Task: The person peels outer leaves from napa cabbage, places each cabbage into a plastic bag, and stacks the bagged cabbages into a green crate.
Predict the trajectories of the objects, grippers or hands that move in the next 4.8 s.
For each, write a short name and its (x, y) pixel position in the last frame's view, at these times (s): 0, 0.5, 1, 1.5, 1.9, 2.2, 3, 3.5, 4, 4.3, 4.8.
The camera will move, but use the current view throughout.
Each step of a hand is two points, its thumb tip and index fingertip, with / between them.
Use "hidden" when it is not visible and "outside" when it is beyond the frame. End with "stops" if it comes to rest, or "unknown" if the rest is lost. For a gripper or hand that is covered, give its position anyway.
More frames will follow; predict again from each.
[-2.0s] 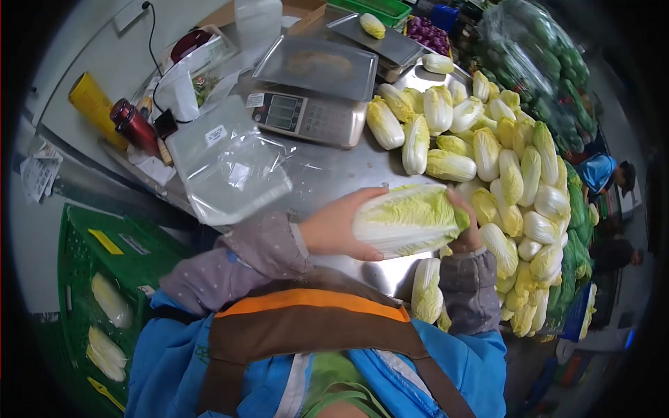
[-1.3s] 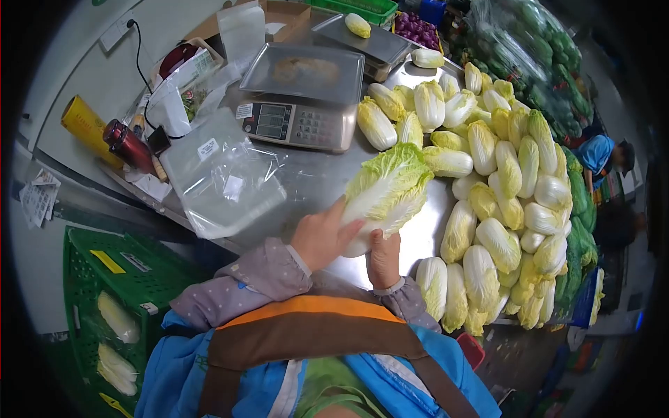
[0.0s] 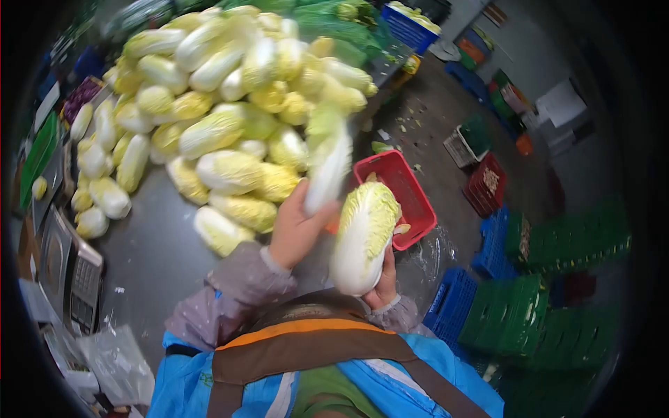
pale yellow napa cabbage: (364, 238) (464, 181) (464, 183) (482, 189) (481, 184) (483, 188) (479, 191) (474, 196) (486, 210) (486, 194) (483, 195)
pale cabbage leaf: hidden hidden (458, 173) (453, 141) hidden hidden hidden hidden hidden hidden hidden
pale cabbage leaf: hidden hidden hidden hidden (480, 176) (448, 144) hidden hidden hidden hidden hidden
pale cabbage leaf: hidden hidden hidden hidden hidden hidden (477, 170) (463, 172) (461, 153) hidden hidden
left hand: (338, 203)/(329, 182) (467, 187)/(457, 158) (456, 184)/(458, 177) (467, 164)/(458, 171) (470, 182)/(471, 172) (459, 162)/(455, 166) (465, 180)/(465, 179) (457, 186)/(458, 182) (464, 168)/(459, 174) (483, 193)/(476, 190) (475, 190)/(471, 187)
right hand: (390, 244)/(360, 231) (456, 194)/(459, 191) (467, 191)/(465, 190) (488, 199)/(479, 188) (484, 194)/(472, 189) (495, 200)/(479, 182) (481, 193)/(476, 193) (477, 199)/(470, 197) (492, 218)/(480, 201) (489, 204)/(482, 197) (481, 197)/(480, 197)

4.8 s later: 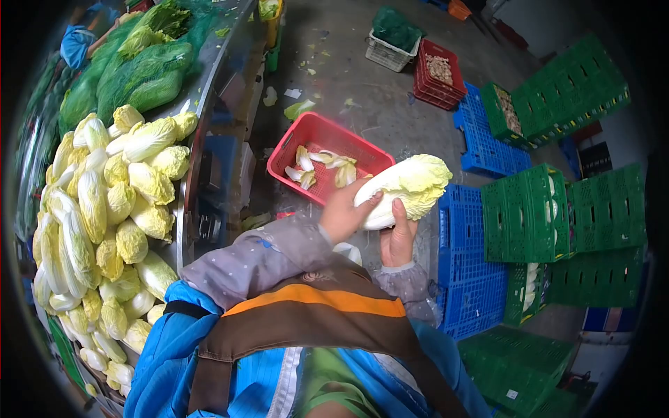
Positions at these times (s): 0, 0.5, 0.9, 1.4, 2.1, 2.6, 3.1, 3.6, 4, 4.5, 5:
pale yellow napa cabbage: (403, 190) (402, 197) (419, 187) (419, 193) (415, 196) (412, 221) (361, 213) (280, 221) (241, 304) (238, 406) outside
pale cabbage leaf: (402, 178) (364, 146) (354, 136) hidden hidden hidden hidden hidden hidden hidden hidden
left hand: (380, 197)/(378, 184) (357, 179)/(365, 182) (393, 193)/(373, 164) (367, 176)/(373, 177) (365, 163)/(368, 174) (381, 203)/(388, 174) (346, 215)/(345, 151) (275, 221)/(250, 183) (187, 363)/(172, 359) outside outside
right hand: (397, 202)/(404, 186) (405, 206)/(402, 189) (420, 208)/(410, 180) (429, 208)/(410, 179) (423, 215)/(401, 186) (437, 211)/(425, 172) (398, 232)/(353, 212) (316, 235)/(294, 177) (261, 314)/(245, 298) outside/(235, 392) outside/(186, 413)

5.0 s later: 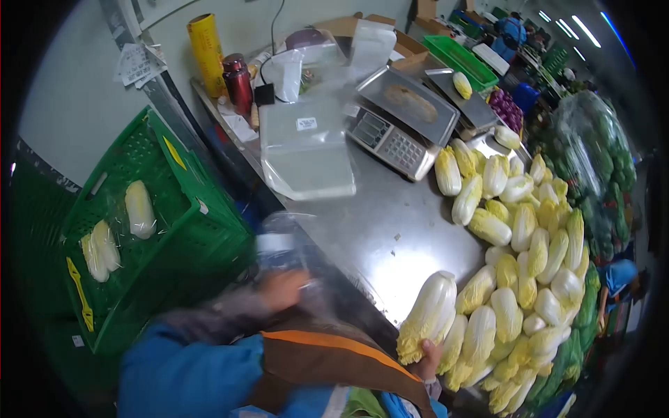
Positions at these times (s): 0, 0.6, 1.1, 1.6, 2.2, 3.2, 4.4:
pale yellow napa cabbage: (428, 317) (403, 276) (404, 266) (405, 264) (405, 265) (418, 269) (411, 288)
left hand: (297, 290)/(303, 283) (297, 177)/(294, 176) (303, 170)/(306, 168) (312, 198)/(321, 183) (290, 143)/(306, 136) (283, 161)/(296, 162) (294, 118)/(294, 103)
right hand: (420, 346)/(427, 321) (409, 290)/(410, 266) (409, 282)/(414, 258) (409, 281)/(411, 257) (412, 281)/(410, 262) (410, 279)/(435, 265) (319, 169)/(317, 151)

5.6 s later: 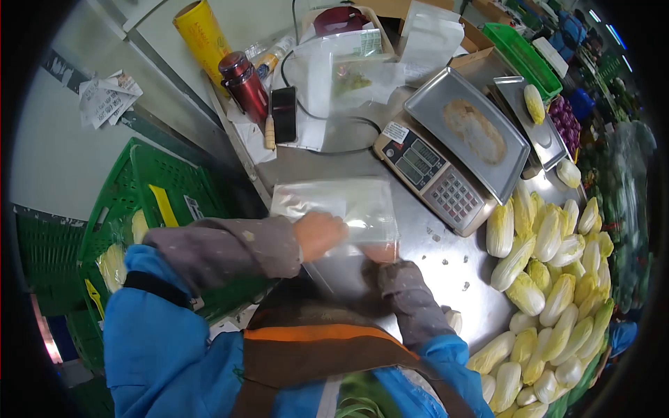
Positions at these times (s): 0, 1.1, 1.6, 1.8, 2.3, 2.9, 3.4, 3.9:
stack of clear plastic bags: (337, 214) (338, 229) (386, 272) (388, 278) (391, 273) (394, 269) (395, 318) (395, 288)
left hand: (331, 237)/(335, 231) (343, 260)/(344, 253) (392, 305)/(397, 301) (374, 304)/(379, 300) (369, 285)/(380, 275) (363, 278)/(373, 269) (357, 309)/(376, 292) (369, 247)/(361, 239)
right hand: (359, 234)/(360, 219) (374, 222)/(386, 203) (434, 270)/(439, 262) (428, 273)/(433, 266) (431, 282)/(433, 272) (425, 288)/(431, 275) (443, 320)/(444, 306) (452, 297)/(431, 293)

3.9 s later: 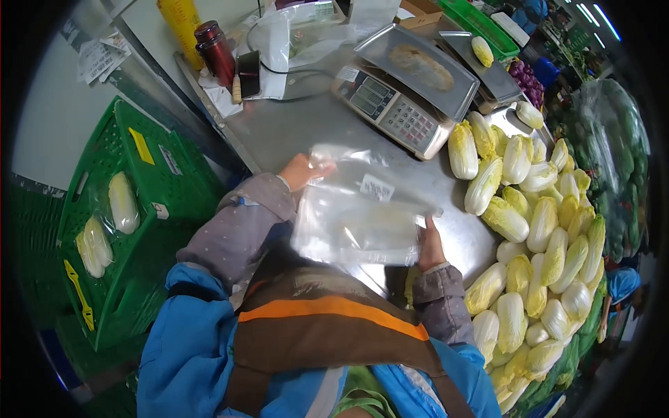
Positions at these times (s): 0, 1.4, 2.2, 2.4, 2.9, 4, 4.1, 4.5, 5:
stack of clear plastic bags: (364, 209) (354, 189) (356, 203) (352, 211) (355, 233) (362, 229) (367, 221) (373, 215) (361, 233)
left hand: (331, 166)/(324, 166) (323, 160)/(320, 138) (323, 182)/(328, 167) (321, 190)/(327, 175) (322, 221)/(329, 223) (320, 217)/(329, 220) (313, 206)/(326, 203) (326, 193)/(340, 188) (318, 221)/(329, 207)
right hand: (424, 211)/(403, 213) (376, 222)/(378, 200) (374, 224)/(376, 201) (374, 223)/(380, 201) (430, 217)/(431, 210) (399, 216)/(407, 200) (415, 211)/(423, 195) (442, 207)/(437, 195) (406, 250)/(412, 230)

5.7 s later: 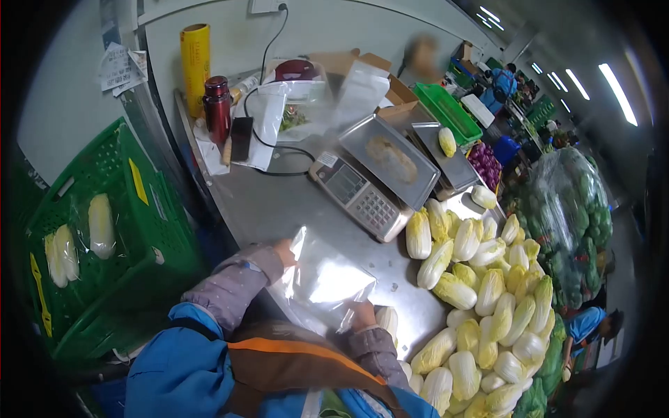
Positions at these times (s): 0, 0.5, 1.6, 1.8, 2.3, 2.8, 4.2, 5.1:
clear plastic bag with label: hidden hidden hidden hidden hidden hidden (327, 278) (352, 244)
left hand: (299, 266)/(295, 253) (293, 259)/(292, 247) (223, 415)/(219, 412) (217, 406)/(213, 401) outside/(176, 415) (183, 412)/(184, 407) (298, 270)/(302, 264) (342, 202)/(338, 208)
right hand: (346, 301)/(349, 294) (370, 291)/(385, 281) (332, 287)/(339, 268) (329, 316)/(329, 303) outside/(250, 416) outside (369, 345)/(400, 322) (371, 340)/(399, 321)

